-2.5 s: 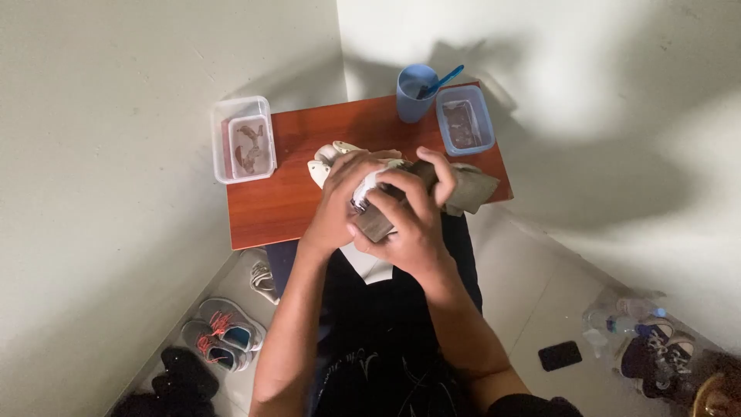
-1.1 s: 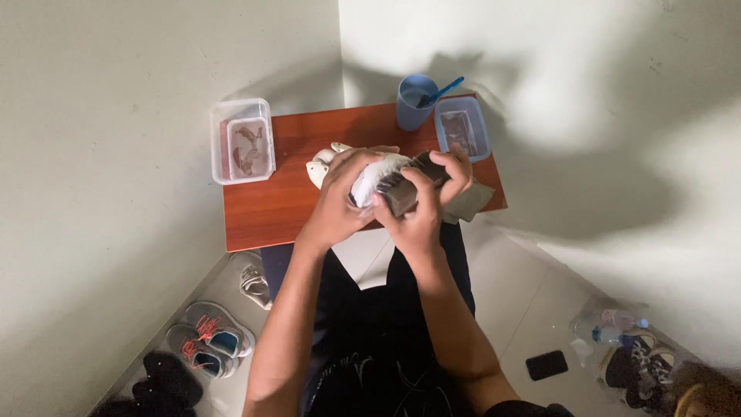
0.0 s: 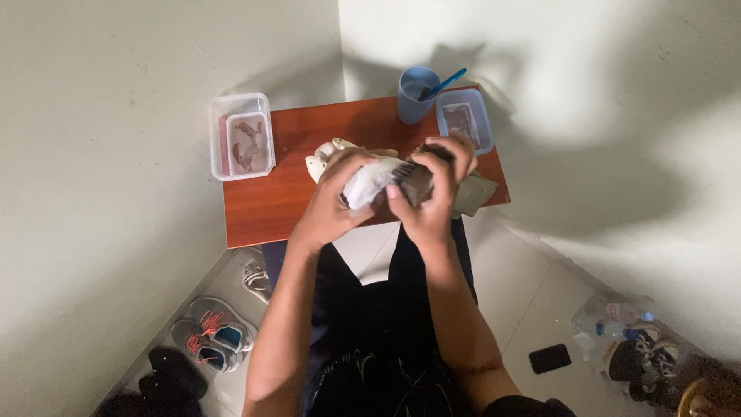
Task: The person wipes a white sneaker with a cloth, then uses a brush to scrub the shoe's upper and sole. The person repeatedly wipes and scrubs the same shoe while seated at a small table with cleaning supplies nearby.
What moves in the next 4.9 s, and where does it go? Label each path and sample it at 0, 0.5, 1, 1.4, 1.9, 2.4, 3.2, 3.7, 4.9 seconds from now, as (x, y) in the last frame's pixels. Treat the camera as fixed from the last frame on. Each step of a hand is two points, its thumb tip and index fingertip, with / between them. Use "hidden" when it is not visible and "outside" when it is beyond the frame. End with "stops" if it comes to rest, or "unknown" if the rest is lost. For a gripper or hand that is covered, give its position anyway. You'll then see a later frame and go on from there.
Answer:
white and cream sneaker: (354, 174) (352, 174) (360, 174) (360, 173) (359, 174) (352, 173) (351, 171) (357, 166) (356, 159)
wooden scrub brush: (421, 173) (399, 193) (409, 190) (406, 192) (417, 182) (397, 193) (447, 167) (395, 173) (397, 169)
left hand: (386, 203)/(375, 160) (384, 212)/(373, 158) (386, 220)/(399, 155) (379, 215)/(407, 154) (407, 197)/(400, 155) (385, 201)/(385, 156) (377, 190)/(366, 152) (384, 187)/(376, 144) (387, 185)/(369, 137)
right hand: (389, 182)/(413, 157) (362, 203)/(383, 184) (370, 200)/(396, 180) (363, 201)/(395, 180) (379, 189)/(408, 168) (355, 202)/(384, 182) (492, 174)/(451, 151) (389, 191)/(408, 146) (396, 186)/(403, 144)

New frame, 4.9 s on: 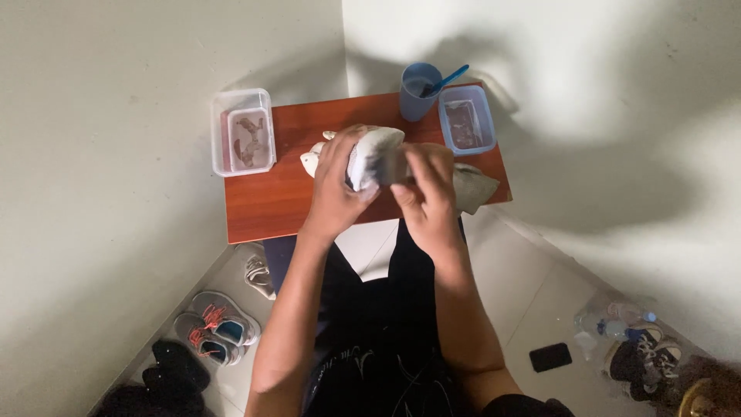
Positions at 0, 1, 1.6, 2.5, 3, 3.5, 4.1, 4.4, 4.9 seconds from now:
white and cream sneaker: (354, 155) (332, 171) (354, 161) (351, 157) (349, 156) (351, 157) (339, 182) (357, 186) (347, 163)
wooden scrub brush: (395, 166) (431, 151) (427, 147) (398, 164) (397, 171) (395, 170) (450, 141) (446, 135) (397, 105)
left hand: (385, 182)/(367, 133) (375, 173)/(367, 132) (394, 174)/(379, 142) (386, 168)/(370, 137) (385, 164)/(363, 135) (386, 170)/(358, 131) (390, 150)/(404, 124) (414, 170)/(418, 152) (388, 166)/(388, 134)
right hand: (394, 182)/(401, 141) (446, 145)/(440, 122) (428, 163)/(456, 130) (397, 186)/(421, 148) (392, 192)/(417, 154) (395, 191)/(416, 152) (459, 147)/(464, 125) (445, 142)/(453, 134) (410, 110)/(407, 105)

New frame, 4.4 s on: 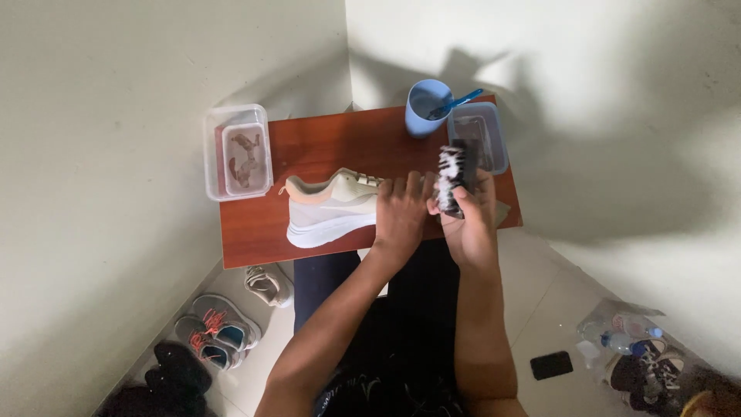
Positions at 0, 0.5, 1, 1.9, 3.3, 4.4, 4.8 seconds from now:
white and cream sneaker: (359, 207) (349, 184) (349, 183) (348, 180) (348, 180) (339, 201) (341, 200)
wooden scrub brush: (457, 177) (405, 141) (320, 119) hidden (243, 152) stops
olive-grey cloth: (501, 212) (501, 212) (501, 212) (501, 212) (463, 207) (422, 192) (424, 185)
left hand: (421, 197)/(426, 180) (393, 195)/(393, 164) (336, 184)/(331, 174) (258, 185)/(242, 163) (447, 222)/(451, 206) (379, 207)/(378, 180) (382, 205)/(380, 183)
right hand: (456, 185)/(465, 173) (419, 147)/(415, 138) (326, 142)/(323, 110) (255, 149)/(237, 149) (445, 231)/(458, 186) (417, 187)/(427, 172) (417, 181)/(423, 168)

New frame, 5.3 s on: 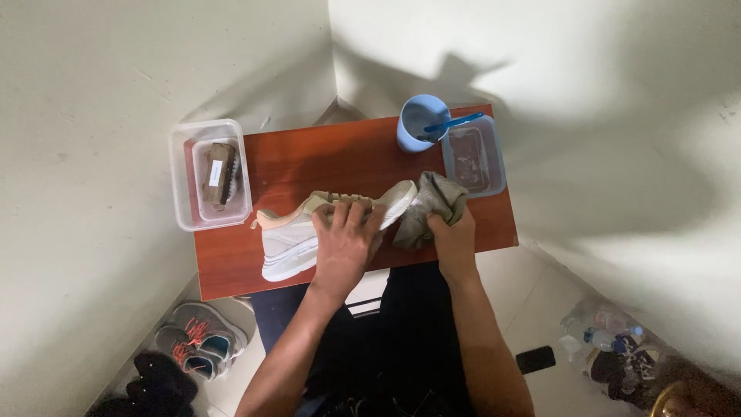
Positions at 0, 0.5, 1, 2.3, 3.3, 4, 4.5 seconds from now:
olive-grey cloth: (430, 208) (421, 234) (437, 221) (410, 225) (439, 218) (445, 231) (441, 231)
left hand: (378, 229)/(381, 211) (369, 227)/(368, 204) (371, 240)/(366, 213) (366, 223)/(356, 200) (369, 222)/(364, 198) (437, 263)/(413, 221) (409, 242)/(412, 236)
right hand: (428, 212)/(436, 190) (423, 240)/(426, 221) (441, 212)/(436, 196) (405, 226)/(407, 197) (430, 227)/(436, 198) (457, 234)/(458, 211) (473, 224)/(496, 191)

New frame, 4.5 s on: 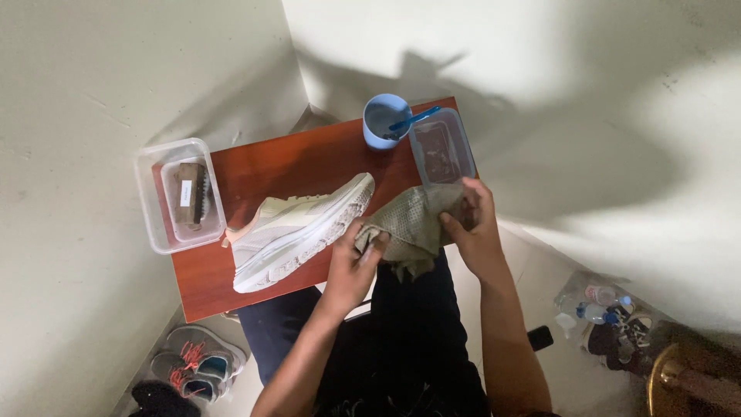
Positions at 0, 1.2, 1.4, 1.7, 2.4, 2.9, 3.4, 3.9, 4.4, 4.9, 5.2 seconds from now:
olive-grey cloth: (411, 226) (416, 222) (413, 220) (425, 247) (412, 250) (454, 233) (458, 212) stops
left hand: (381, 240)/(385, 234) (389, 239)/(390, 218) (386, 236)/(388, 225) (409, 257)/(394, 250) (411, 248)/(394, 236) (440, 236)/(428, 209) (454, 241)/(447, 215) (449, 241)/(446, 216) (417, 250)/(413, 229) (316, 239)/(310, 217) (315, 240)/(320, 219)
right hand: (443, 215)/(462, 181) (443, 251)/(457, 198) (448, 235)/(452, 229) (439, 230)/(457, 233) (404, 270)/(420, 252) (460, 227)/(487, 207) (467, 205)/(478, 188) (463, 211)/(466, 202) (447, 208)/(454, 205) (383, 216)/(385, 201) (347, 231)/(336, 203)

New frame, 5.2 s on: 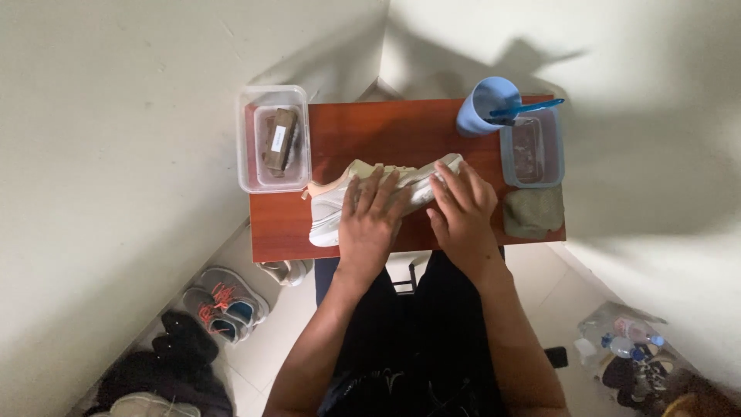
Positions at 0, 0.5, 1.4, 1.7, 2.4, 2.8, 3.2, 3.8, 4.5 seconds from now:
white and cream sneaker: (384, 197) (383, 195) (384, 196) (384, 196) (388, 196) (391, 199) (395, 211) stops
left hand: (397, 210)/(410, 190) (398, 211)/(407, 187) (407, 215)/(407, 186) (404, 225)/(407, 191) (376, 239)/(370, 191) (372, 244)/(368, 199) (375, 254)/(378, 220) (374, 252)/(377, 218) (376, 246)/(373, 210)
right hand: (432, 207)/(429, 177) (422, 198)/(419, 181) (424, 211)/(421, 185) (424, 213)/(423, 190) (423, 214)/(425, 195) (426, 220)/(430, 202) (422, 245)/(445, 215) (422, 253)/(458, 214) (407, 257)/(417, 228)

